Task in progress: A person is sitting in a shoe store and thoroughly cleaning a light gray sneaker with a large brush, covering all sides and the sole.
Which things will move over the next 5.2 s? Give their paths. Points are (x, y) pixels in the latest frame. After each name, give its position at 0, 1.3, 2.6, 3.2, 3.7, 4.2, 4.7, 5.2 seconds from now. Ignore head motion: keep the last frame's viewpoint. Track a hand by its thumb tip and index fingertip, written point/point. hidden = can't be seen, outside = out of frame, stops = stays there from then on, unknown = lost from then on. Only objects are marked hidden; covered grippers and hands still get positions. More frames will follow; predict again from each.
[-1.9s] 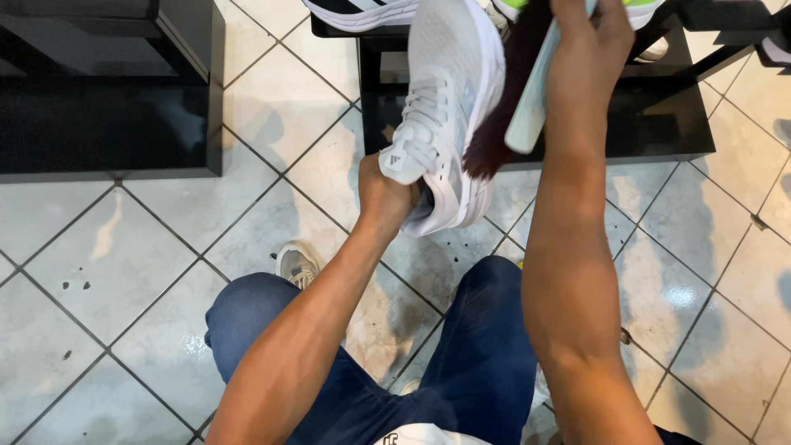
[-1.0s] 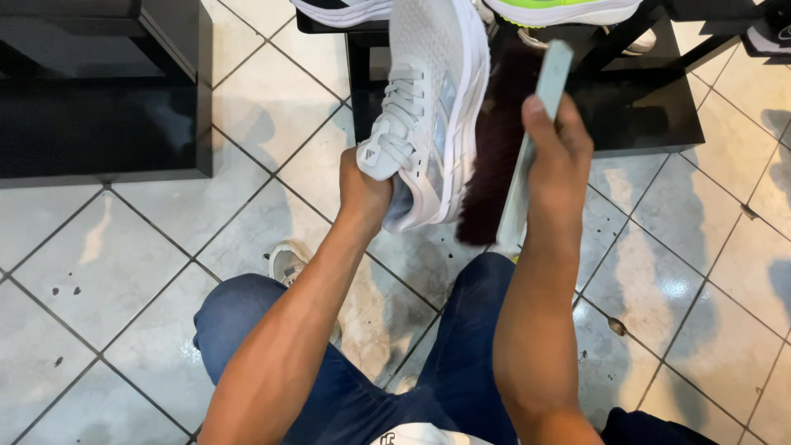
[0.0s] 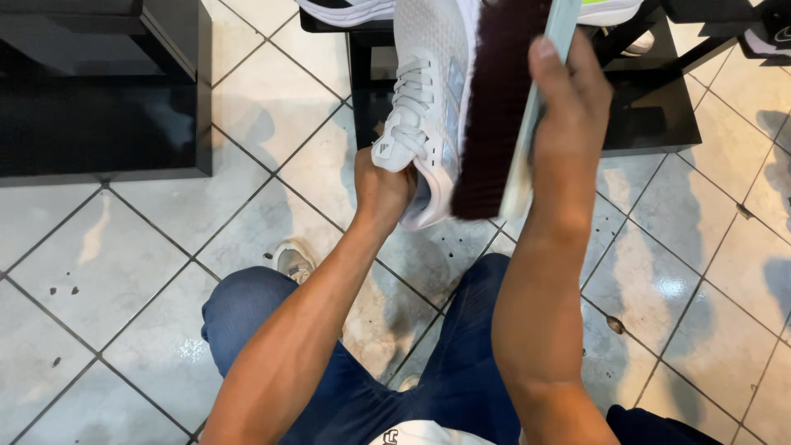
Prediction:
light gray sneaker: (433, 105) (421, 108) (422, 88) (414, 81) (426, 83) (421, 86) (462, 81) (459, 100)
large brush with maroon bristles: (513, 105) (488, 49) (532, 176) (543, 167) (547, 175) (501, 203) (465, 218) (581, 134)
left hand: (402, 161)/(393, 177) (386, 153)/(388, 177) (397, 128)/(394, 145) (402, 125)/(418, 142) (423, 117)/(435, 134) (423, 122)/(432, 137) (428, 131)/(434, 144) (427, 138)/(434, 143)
right hand: (542, 48)/(533, 58) outside (558, 164)/(573, 132) (530, 194)/(598, 182) (539, 188)/(600, 189) (494, 224)/(547, 212) (472, 230)/(513, 181) (586, 134)/(629, 103)

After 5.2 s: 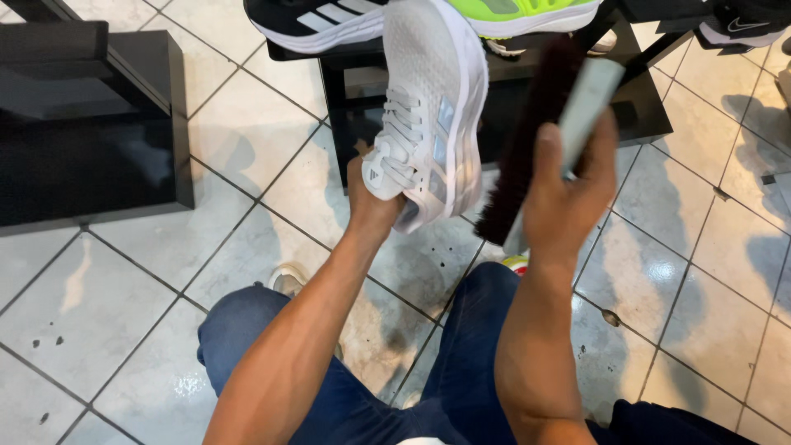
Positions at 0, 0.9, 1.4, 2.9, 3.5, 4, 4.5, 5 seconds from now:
light gray sneaker: (430, 117) (417, 123) (412, 142) (386, 122) (417, 129) (443, 135) (417, 152) (402, 123)
large brush with maroon bristles: (550, 142) (531, 172) (492, 87) (451, 187) (476, 201) (474, 209) (462, 204) (458, 180)
left hand: (403, 157)/(410, 161) (397, 174)/(385, 197) (405, 188)/(403, 201) (377, 168)/(384, 172) (386, 163)/(404, 157) (390, 198)/(379, 193) (407, 189)/(411, 203) (428, 191)/(400, 161)
right hand: (555, 142)/(592, 110) (535, 179)/(572, 133) (504, 52)/(520, 23) (451, 170)/(463, 130) (494, 174)/(466, 169) (496, 162)/(464, 153) (481, 162)/(463, 159) (477, 138)/(456, 129)

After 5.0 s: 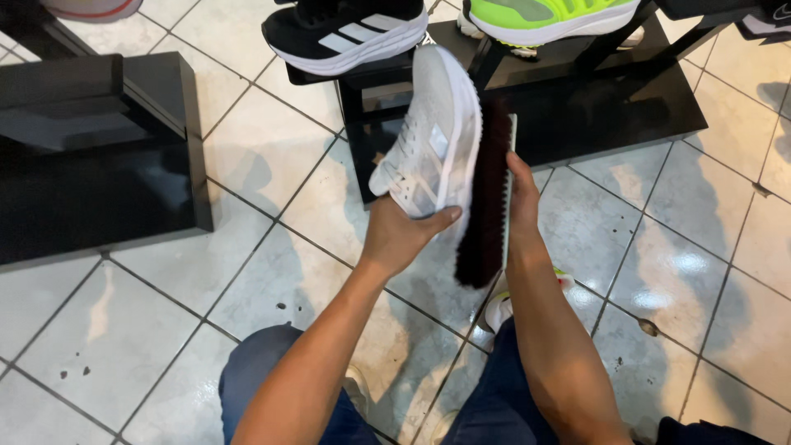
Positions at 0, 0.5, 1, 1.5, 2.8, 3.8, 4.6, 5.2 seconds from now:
light gray sneaker: (433, 142) (429, 151) (427, 136) (447, 149) (431, 171) (416, 131) (405, 128) (396, 133)
large brush with maroon bristles: (489, 195) (544, 154) (379, 241) (421, 208) (496, 180) (477, 276) (516, 189) (471, 140)
left hand: (464, 215)/(430, 180) (445, 232)/(418, 228) (414, 217)/(401, 220) (406, 211)/(409, 213) (411, 213)/(408, 223) (443, 209)/(421, 189) (371, 186)/(387, 233) (363, 201)/(372, 230)
right hand: (511, 152)/(486, 141) (538, 155)/(576, 125) (386, 277)/(386, 222) (428, 243)/(431, 188) (488, 192)/(509, 149) (488, 262)/(476, 225) (540, 169)/(505, 158) (508, 98)/(463, 95)

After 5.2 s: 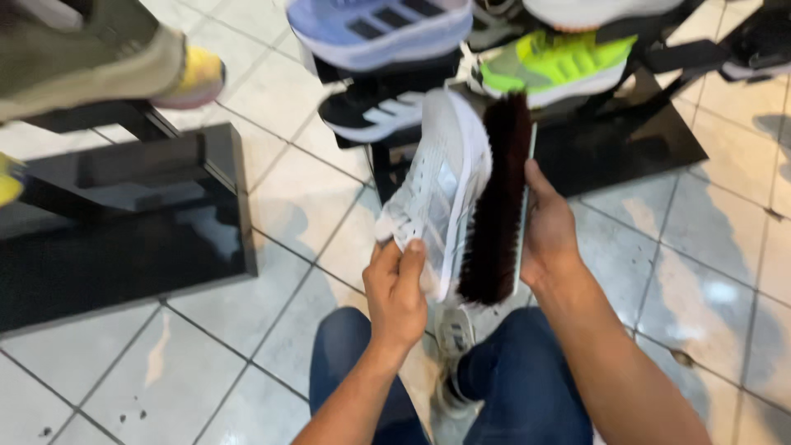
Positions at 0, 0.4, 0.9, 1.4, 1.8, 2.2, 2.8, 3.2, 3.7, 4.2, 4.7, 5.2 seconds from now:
light gray sneaker: (441, 195) (457, 204) (449, 239) (429, 222) (429, 224) (433, 246) (419, 238) (419, 231) (420, 239) (416, 235) (409, 235) (413, 247)
large brush with maroon bristles: (501, 198) (503, 235) (507, 250) (521, 278) (443, 295) (515, 214) (517, 300) (439, 270) (483, 278) (462, 223) (439, 325) (472, 202)
left hand: (416, 250)/(422, 273) (407, 267)/(419, 272) (416, 271)/(368, 207) (432, 264)/(394, 214) (426, 263)/(396, 222) (435, 269)/(411, 236) (419, 269)/(407, 245) (428, 268)/(422, 251) (425, 271)/(429, 259) (419, 260)/(419, 238) (409, 264)/(415, 244) (411, 257)/(421, 236)
right hand: (530, 165)/(492, 162) (506, 209)/(485, 190) (514, 213)/(492, 210) (536, 301)/(553, 252) (453, 329)/(472, 276) (521, 211)/(553, 177) (512, 362)/(550, 269) (452, 325)/(458, 271) (478, 326)/(518, 262) (478, 262)/(478, 219) (459, 371)/(449, 327) (476, 243)/(486, 200)

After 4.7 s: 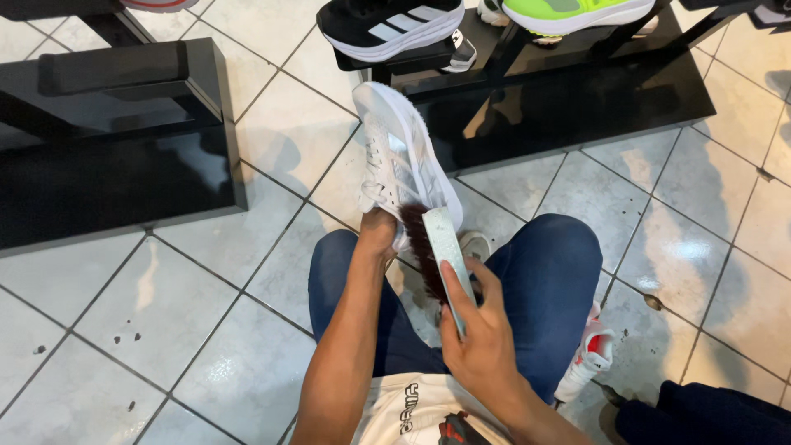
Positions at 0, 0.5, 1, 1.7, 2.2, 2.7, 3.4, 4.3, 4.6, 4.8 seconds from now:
light gray sneaker: (402, 171) (406, 184) (404, 188) (402, 183) (411, 196) (394, 200) (395, 192) (412, 181) (428, 185) (421, 182)
large brush with maroon bristles: (435, 260) (474, 130) (426, 137) (430, 256) (476, 135) (434, 192) (446, 254) (486, 186) (480, 197) (508, 200)
left hand: (402, 201)/(407, 180) (404, 193)/(414, 172) (421, 205)/(420, 178) (402, 217)/(403, 195) (409, 231)/(411, 209) (395, 229)/(399, 210) (403, 221)/(401, 200) (411, 224)/(392, 181) (416, 248)/(387, 178) (408, 244)/(376, 175)
right hand: (453, 303)/(446, 261) (475, 176)/(490, 127) (442, 192)/(434, 151) (439, 302)/(434, 265) (472, 187)/(487, 138) (444, 233)/(449, 192) (451, 294)/(457, 261) (484, 219)/(512, 175) (480, 221)/(506, 177) (501, 235)/(534, 191)

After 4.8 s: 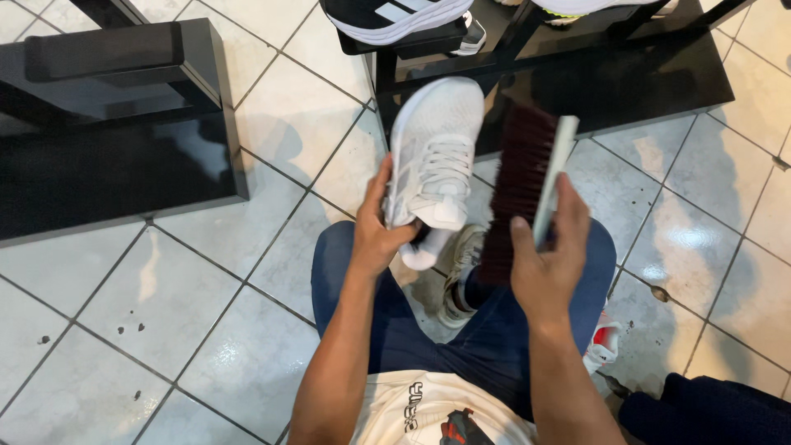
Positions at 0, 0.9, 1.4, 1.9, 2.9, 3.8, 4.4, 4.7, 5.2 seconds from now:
light gray sneaker: (435, 171) (446, 185) (432, 180) (433, 182) (458, 183) (441, 200) (455, 191) (452, 209) (450, 197)
large brush with maroon bristles: (529, 192) (446, 257) (503, 228) (613, 183) (458, 220) (498, 177) (452, 266) (588, 83) (457, 250)
left hand: (420, 235)/(389, 163) (419, 242)/(398, 165) (407, 240)/(393, 164) (395, 243)/(388, 163) (416, 247)/(413, 169) (405, 216)/(435, 197) (407, 201)/(434, 200) (418, 206)/(438, 185) (415, 205)/(431, 194)
right hand: (519, 228)/(558, 183) (508, 295)/(475, 259) (542, 268)/(540, 226) (615, 235)/(637, 188) (520, 265)/(489, 234) (510, 201)/(520, 171) (511, 298)/(476, 277) (591, 144)/(599, 108) (508, 286)/(471, 241)

